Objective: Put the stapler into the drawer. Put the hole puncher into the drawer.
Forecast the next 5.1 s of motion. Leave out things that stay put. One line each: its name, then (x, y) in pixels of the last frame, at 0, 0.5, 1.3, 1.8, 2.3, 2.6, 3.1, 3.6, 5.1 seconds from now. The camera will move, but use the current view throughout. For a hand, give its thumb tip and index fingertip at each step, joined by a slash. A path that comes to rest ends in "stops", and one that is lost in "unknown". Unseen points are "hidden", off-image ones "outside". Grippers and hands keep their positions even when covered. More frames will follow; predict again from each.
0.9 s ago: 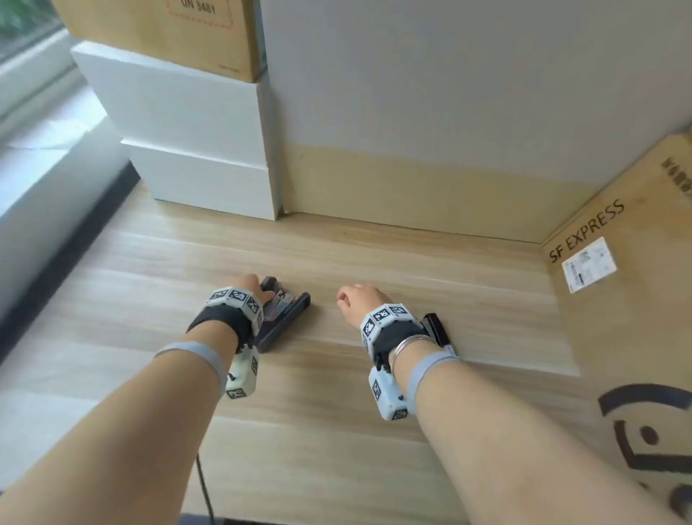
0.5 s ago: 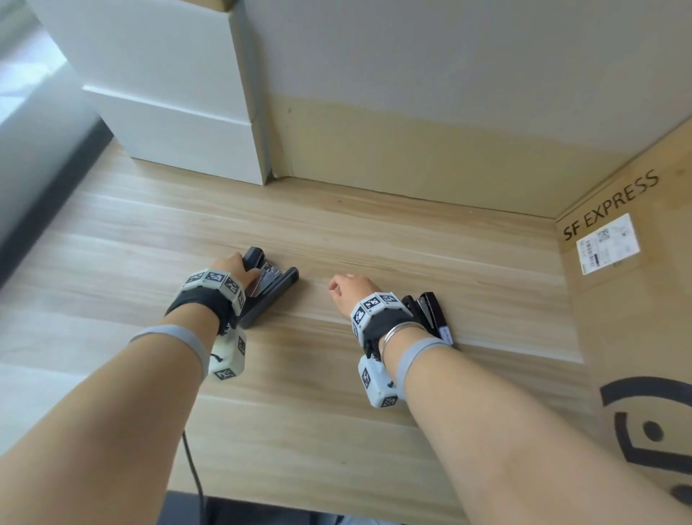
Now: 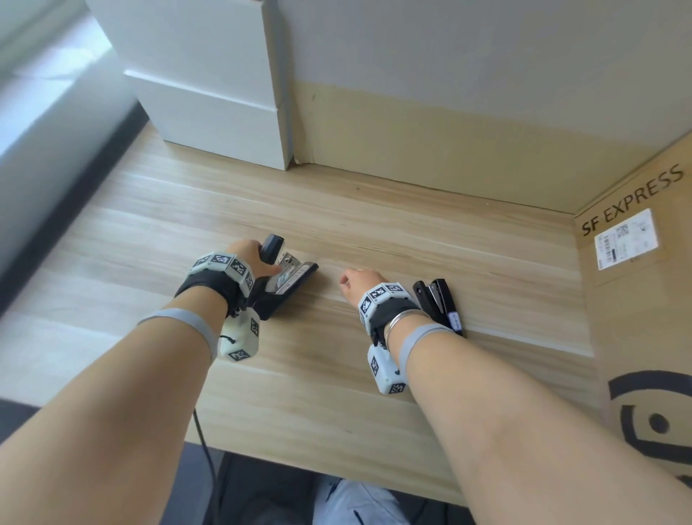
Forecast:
large black stapler: (281, 277) (212, 326) (71, 477) (109, 462) (130, 454) (127, 457) stops
slim black hole puncher: (439, 306) (439, 306) (439, 306) (439, 306) (439, 306) (439, 306) (439, 306) (439, 306) (191, 379)
left hand: (280, 268)/(259, 263) (198, 325)/(180, 317) (25, 518)/(4, 512) (88, 489)/(67, 484) (115, 480)/(96, 474) (116, 486)/(93, 474) (72, 445)/(68, 439) (221, 326)/(216, 312) (190, 360)/(188, 343)
right hand: (345, 281)/(343, 282) (285, 320)/(285, 314) (183, 369)/(183, 336) (183, 370)/(181, 334) (181, 371)/(181, 336) (180, 372)/(181, 336) (197, 377)/(202, 344) (365, 313)/(363, 291) (192, 408)/(223, 353)

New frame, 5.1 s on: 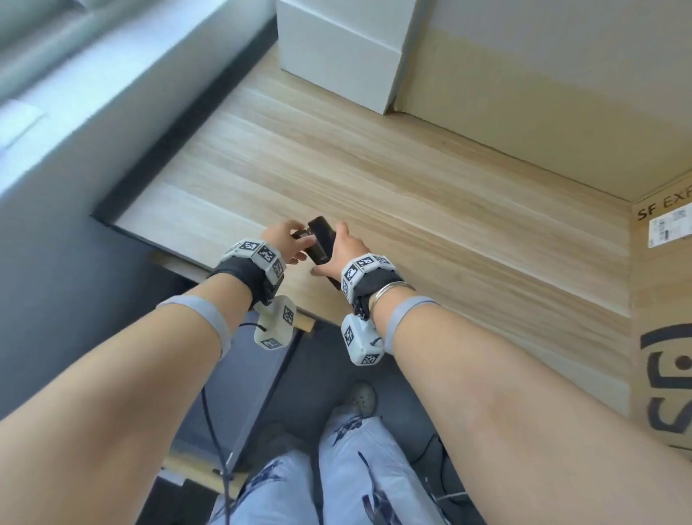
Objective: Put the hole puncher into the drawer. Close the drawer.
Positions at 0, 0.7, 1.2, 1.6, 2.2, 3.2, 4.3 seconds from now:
slim black hole puncher: (322, 244) (212, 342) (223, 361) (221, 356) (201, 369) (201, 369) hidden
gray drawer with wooden front: (227, 390) (227, 390) (227, 390) (227, 390) (227, 390) (216, 361) (242, 316)
left hand: (313, 236)/(304, 228) (211, 340)/(210, 326) (181, 377)/(180, 369) (176, 375)/(178, 367) (150, 401)/(156, 394) (152, 425)/(141, 446) (243, 291)/(235, 306)
right hand: (313, 271)/(336, 238) (222, 360)/(245, 324) (235, 376)/(253, 354) (234, 369)/(253, 352) (243, 342)/(251, 335) (287, 264)/(286, 240) (284, 267)/(284, 239)

